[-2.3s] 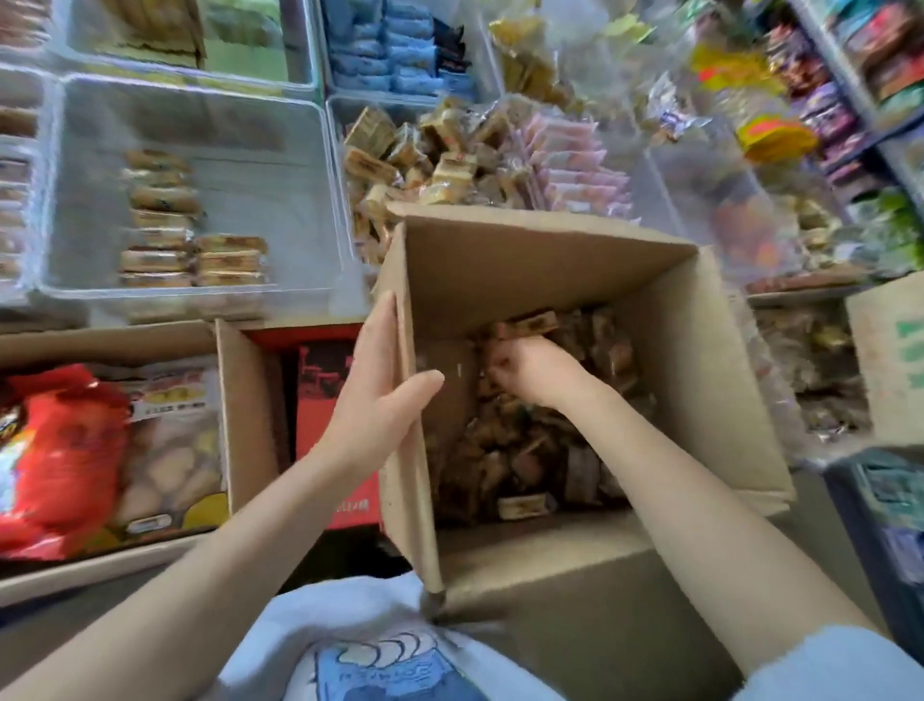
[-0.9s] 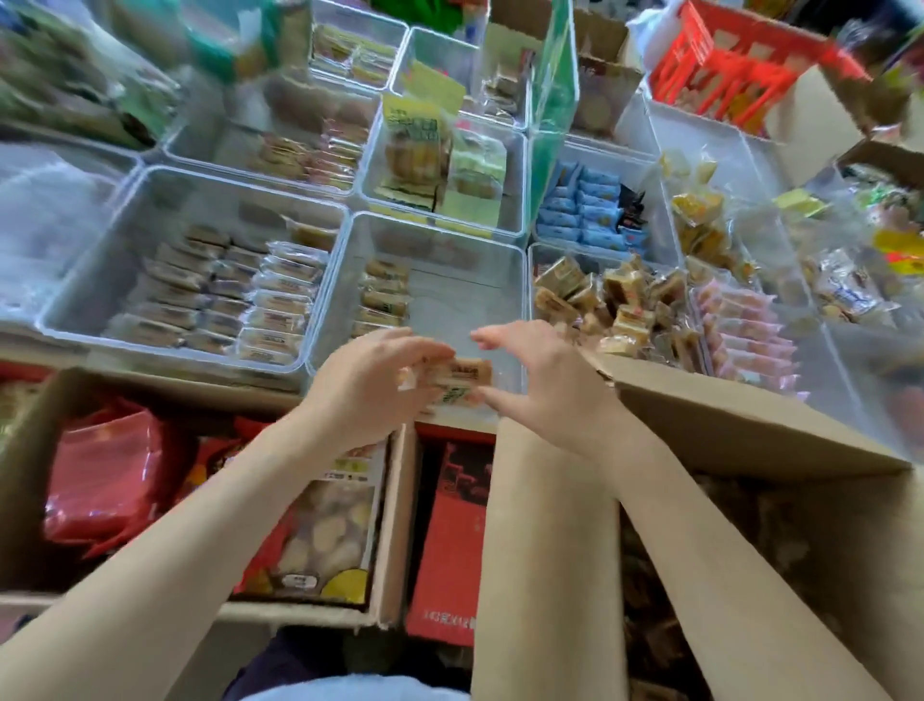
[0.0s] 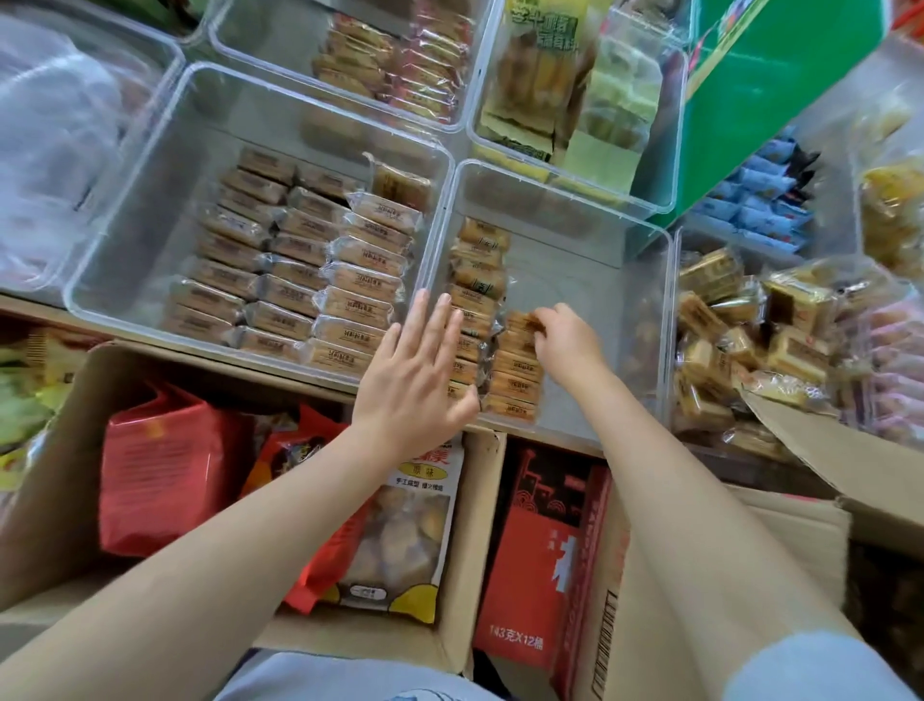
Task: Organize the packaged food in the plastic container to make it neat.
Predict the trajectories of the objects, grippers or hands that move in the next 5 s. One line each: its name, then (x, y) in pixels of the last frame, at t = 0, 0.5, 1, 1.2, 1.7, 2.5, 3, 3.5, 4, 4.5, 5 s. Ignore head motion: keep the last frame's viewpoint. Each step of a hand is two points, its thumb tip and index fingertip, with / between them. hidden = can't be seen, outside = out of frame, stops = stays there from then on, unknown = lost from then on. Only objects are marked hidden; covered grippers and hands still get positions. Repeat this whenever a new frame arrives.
open cardboard box of snacks: (808, 578) (808, 578) (823, 674) (824, 662) (817, 652) (817, 583) (817, 583) (817, 583) (817, 583) (831, 665) (828, 643)
wrapped golden cake: hidden hidden hidden hidden (779, 575) (625, 436) (548, 280) (522, 302) (537, 300) stops
left hand: (473, 383)/(448, 309) (495, 398)/(469, 354) outside/(836, 584) outside/(833, 590) outside/(838, 592) (609, 471)/(639, 415) (475, 391)/(438, 309) (476, 390)/(442, 312) (712, 539)/(677, 450) (837, 670)/(797, 555) (865, 686)/(798, 555)
right hand: (541, 329)/(533, 323) (747, 422)/(721, 427) (860, 615)/(845, 608) (742, 584)/(728, 565) (835, 607)/(794, 595) (661, 492)/(653, 439) (581, 288)/(572, 280) (543, 334)/(544, 292) outside/(879, 502) (755, 571)/(743, 556) (737, 575)/(736, 557)

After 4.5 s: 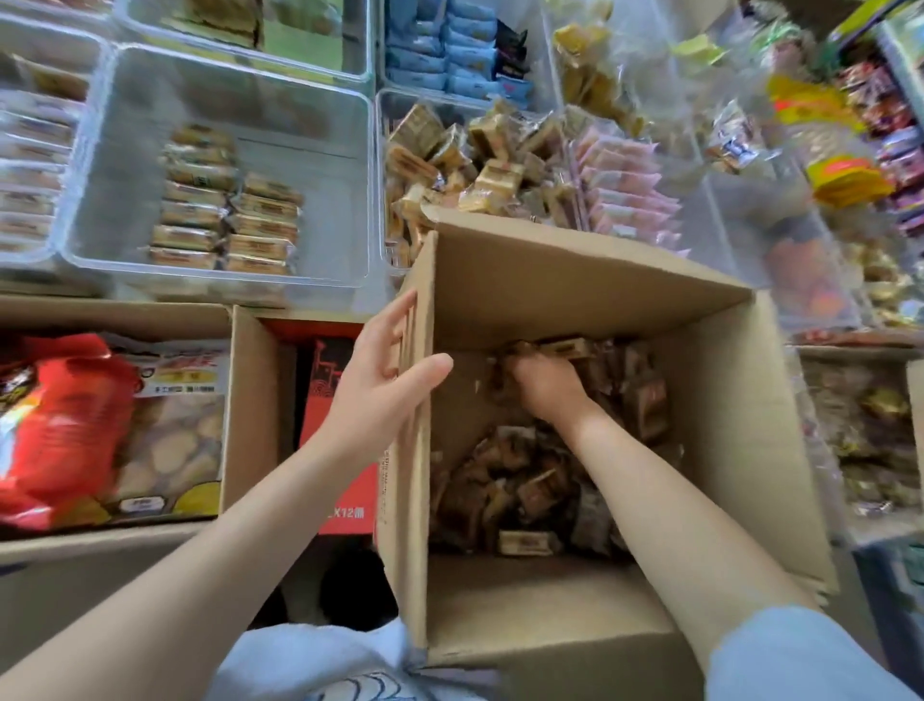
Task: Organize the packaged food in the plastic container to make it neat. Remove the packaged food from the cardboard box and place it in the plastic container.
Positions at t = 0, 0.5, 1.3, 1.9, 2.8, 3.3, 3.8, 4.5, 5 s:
open cardboard box of snacks: (599, 441) (595, 425) (597, 394) (597, 394) (597, 394) (601, 447) (581, 431) (600, 398) (600, 398)
wrapped golden cake: hidden (491, 382) (274, 154) (280, 136) (273, 167) stops
wrapped golden cake: hidden hidden hidden hidden hidden hidden hidden (314, 243) (253, 111)
left hand: (443, 355)/(421, 286) (448, 351)/(420, 284) (197, 226)/(173, 183) (161, 217)/(140, 163) (209, 236)/(183, 196) (439, 357)/(437, 256) (446, 354)/(444, 257) (316, 236)/(299, 174) (164, 210)/(125, 147)
right hand: (515, 378)/(511, 372) (504, 388)/(504, 374) (250, 168)/(227, 120) (268, 146)/(273, 132) (382, 145)/(367, 159) (528, 364)/(519, 352) (529, 383)/(519, 356) (348, 253)/(335, 210) (270, 121)/(271, 98)

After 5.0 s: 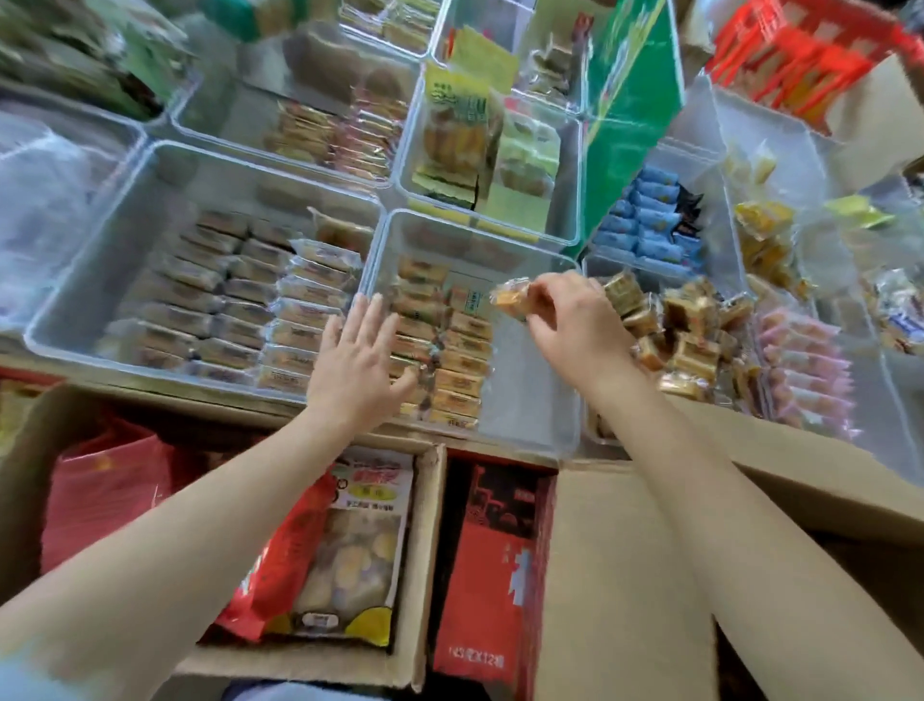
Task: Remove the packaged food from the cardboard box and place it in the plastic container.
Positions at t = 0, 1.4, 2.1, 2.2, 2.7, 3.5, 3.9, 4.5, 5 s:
open cardboard box of snacks: (751, 578) (751, 578) (751, 578) (751, 578) (751, 578) (758, 627) (771, 652) (779, 647) (779, 647)
wrapped golden cake: (514, 298) (469, 293) stops
wrapped golden cake: hidden hidden hidden hidden hidden hidden (705, 545) (627, 416) (499, 420)
left hand: (415, 365)/(392, 305) (408, 372)/(393, 326) (407, 371)/(394, 328) (408, 372)/(394, 331) (557, 452)/(543, 403) (705, 591)/(724, 503) (723, 605)/(741, 512) (447, 476)/(440, 408) (432, 487)/(412, 404)
right hand: (534, 314)/(536, 293) (469, 309)/(487, 287) (461, 306)/(482, 283) (458, 317)/(466, 298) (807, 487)/(800, 504) (738, 542)/(732, 522) (728, 557)/(721, 535) (655, 417)/(640, 383) (502, 421)/(505, 418)

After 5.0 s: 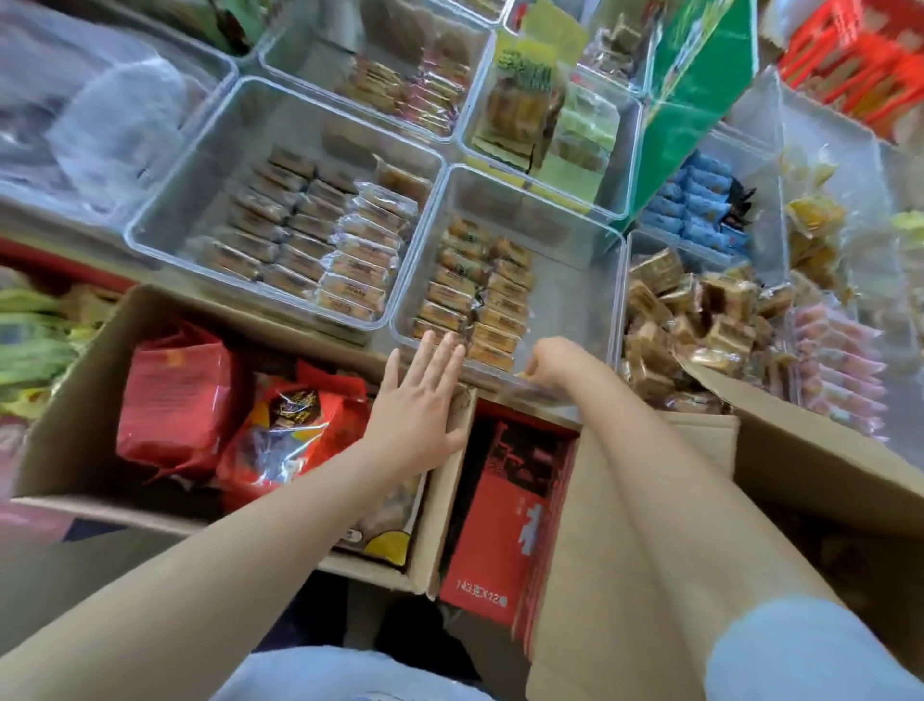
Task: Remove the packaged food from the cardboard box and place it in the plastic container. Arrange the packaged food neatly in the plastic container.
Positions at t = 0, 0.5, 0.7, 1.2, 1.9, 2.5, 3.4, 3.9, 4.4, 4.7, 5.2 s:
open cardboard box of snacks: (751, 556) (751, 556) (751, 556) (867, 663) outside outside outside outside outside outside outside
wrapped golden cake: hidden hidden hidden (642, 488) (824, 487) (555, 343) (538, 368) stops
left hand: (466, 418)/(457, 339) (480, 409)/(461, 340) (651, 466)/(629, 405) (744, 536)/(728, 444) (763, 536)/(738, 449) (498, 414)/(483, 343) (504, 403)/(479, 345) (732, 605)/(754, 513) (723, 597)/(751, 508) (728, 596)/(761, 511) (733, 603)/(764, 514)
right hand: (534, 373)/(537, 373) (568, 329)/(564, 342) (755, 393)/(744, 436) (674, 498)/(659, 475) (879, 504)/(820, 463) (576, 339)/(572, 337) (633, 324)/(615, 319) (740, 531)/(721, 532) (609, 487)/(601, 469) (613, 502)/(609, 474) (687, 517)/(684, 512)

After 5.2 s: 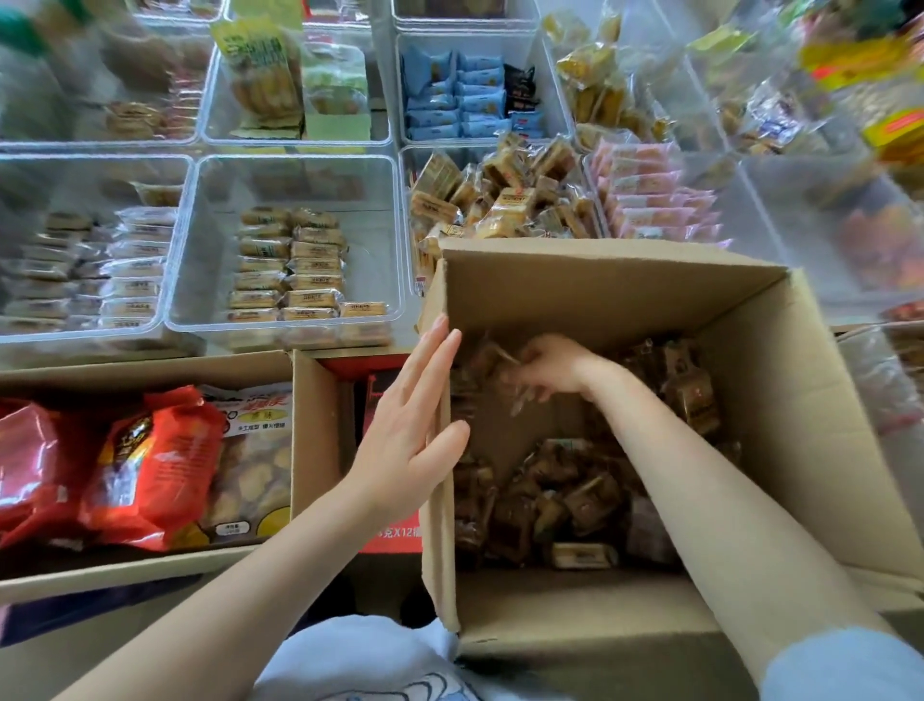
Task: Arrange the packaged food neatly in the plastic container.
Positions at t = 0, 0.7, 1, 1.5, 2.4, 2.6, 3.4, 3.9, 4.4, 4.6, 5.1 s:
open cardboard box of snacks: (635, 441) (515, 394) (515, 394) (515, 394) (515, 394) (515, 394) (637, 438) (640, 437) (619, 406) stops
wrapped brown cake: (494, 364) (159, 307) (2, 313) (3, 307) (42, 327) stops
wrapped brown cake: hidden hidden hidden hidden hidden hidden hidden (473, 378) (429, 313) (259, 314) (39, 257)
left hand: (463, 418)/(461, 329) (99, 312)/(116, 248) outside outside (87, 365)/(107, 338) (258, 376)/(283, 354) (451, 412)/(430, 331) (461, 411)/(437, 332) (430, 338)/(394, 237) (239, 300)/(242, 269) outside
right hand: (501, 378)/(509, 376) (199, 287)/(181, 312) (42, 307)/(30, 322) (25, 312)/(18, 291) (109, 283)/(109, 281) (362, 262)/(361, 258) (456, 424)/(461, 418) (467, 377)/(470, 371) (426, 316)/(422, 282) (268, 308)/(270, 273) (54, 274)/(62, 253)

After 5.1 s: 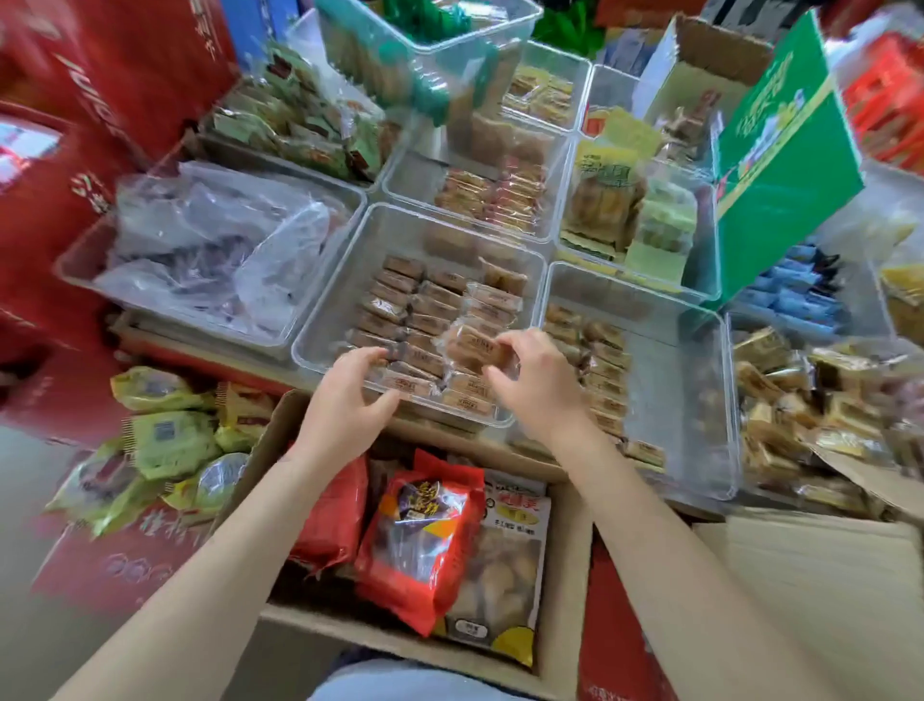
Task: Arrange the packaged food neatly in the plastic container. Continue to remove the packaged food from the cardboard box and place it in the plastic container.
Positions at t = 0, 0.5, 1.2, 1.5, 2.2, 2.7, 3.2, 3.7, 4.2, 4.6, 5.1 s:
open cardboard box of snacks: (837, 600) (837, 600) (837, 600) (837, 600) outside outside outside outside outside outside outside
wrapped brown cake: (474, 345) (419, 369) stops
wrapped golden cake: hidden hidden hidden hidden hidden (827, 603) (883, 449) (640, 426) (636, 433) (661, 440) (661, 440)
left hand: (394, 395)/(389, 357) (404, 371)/(410, 368) (544, 462)/(543, 439) (821, 624)/(816, 578) outside/(903, 601) outside/(883, 586) (663, 489)/(642, 434) (620, 507)/(612, 434) (613, 503)/(619, 431) (782, 559)/(746, 481) (907, 692)/outside
right hand: (488, 369)/(493, 348) (432, 377)/(432, 372) (687, 424)/(684, 417) outside (705, 627)/(697, 598) (849, 592)/(826, 572) (919, 475)/(896, 427) (667, 423)/(652, 421) (645, 430)/(639, 430) outside (765, 607)/(746, 597)

